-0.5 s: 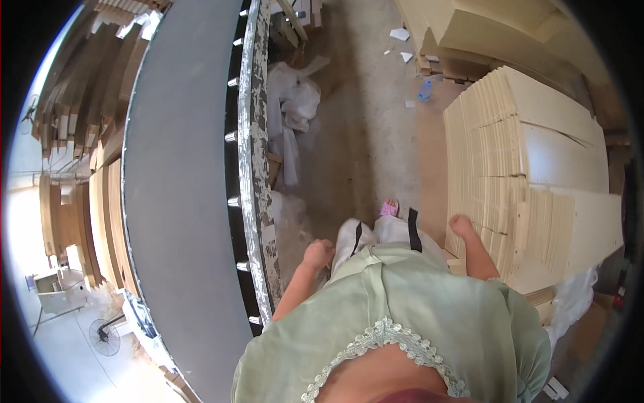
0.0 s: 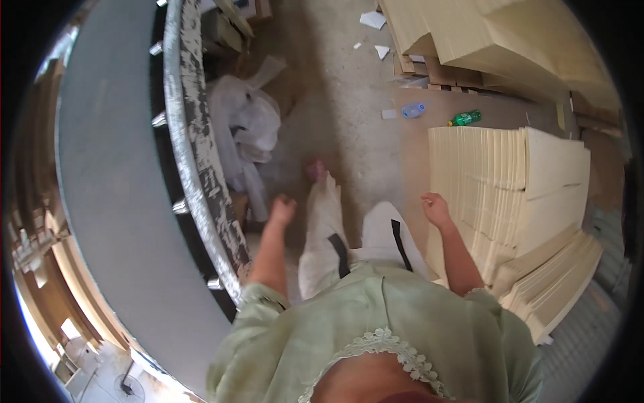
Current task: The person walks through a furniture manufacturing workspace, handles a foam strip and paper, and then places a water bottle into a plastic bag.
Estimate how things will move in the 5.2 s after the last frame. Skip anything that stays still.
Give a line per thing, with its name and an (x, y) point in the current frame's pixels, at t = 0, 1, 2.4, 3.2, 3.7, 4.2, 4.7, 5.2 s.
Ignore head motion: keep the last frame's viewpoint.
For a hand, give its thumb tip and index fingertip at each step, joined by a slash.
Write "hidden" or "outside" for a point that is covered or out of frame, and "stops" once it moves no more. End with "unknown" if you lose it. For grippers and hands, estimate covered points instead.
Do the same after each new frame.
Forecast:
clear plastic water bottle with blue cap: (414, 110) (417, 112) (354, 132) (426, 141) (451, 142) (437, 155) (456, 144) (464, 146)
white foam wrapping sheet: (250, 116) (241, 119) (301, 117) (358, 96) (385, 93) (397, 128) (394, 141) (388, 135)
left hand: (294, 202)/(287, 197) (231, 128)/(223, 129) (357, 191)/(363, 172) (353, 95)/(373, 104) (378, 147)/(391, 151) (381, 152)/(391, 159) (348, 119)/(352, 129) (346, 112)/(346, 119)
right hand: (424, 198)/(424, 193) (431, 117)/(438, 114) (381, 132)/(376, 141) (457, 154)/(448, 146) (472, 158)/(474, 144) (447, 168)/(455, 150) (474, 159)/(477, 152) (480, 157)/(482, 154)

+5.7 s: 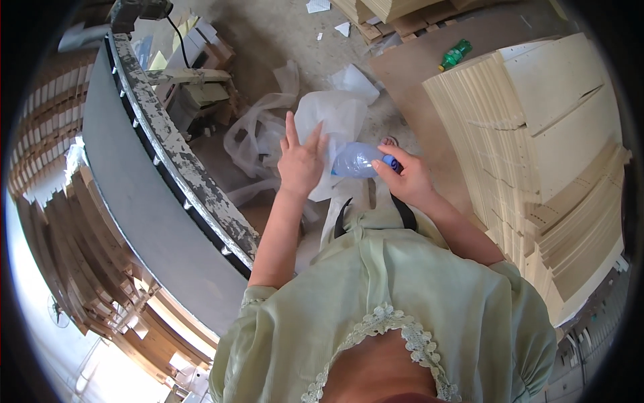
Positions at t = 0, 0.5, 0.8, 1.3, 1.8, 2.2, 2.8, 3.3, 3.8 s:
clear plastic water bottle with blue cap: (360, 160) (329, 125) (323, 111) (287, 151) (279, 170) (273, 126) (363, 128) (344, 117) (368, 86)
white foam wrapping sheet: (330, 123) (326, 107) (324, 105) (308, 95) (315, 153) (314, 159) (380, 153) (361, 126) (366, 101)
left hand: (325, 139)/(320, 126) (369, 173)/(369, 146) (257, 136)/(236, 121) (279, 147)/(301, 127) (278, 202)/(292, 165) (294, 127)/(284, 117) (362, 142)/(375, 141) (347, 123)/(364, 125) (370, 85)/(382, 89)
right hand: (376, 166)/(382, 151) (390, 135)/(380, 130) (392, 130)/(384, 121) (339, 181)/(328, 154) (320, 150)/(317, 150) (358, 167)/(342, 172) (372, 134)/(390, 113) (349, 144)/(366, 124) (376, 105)/(383, 94)

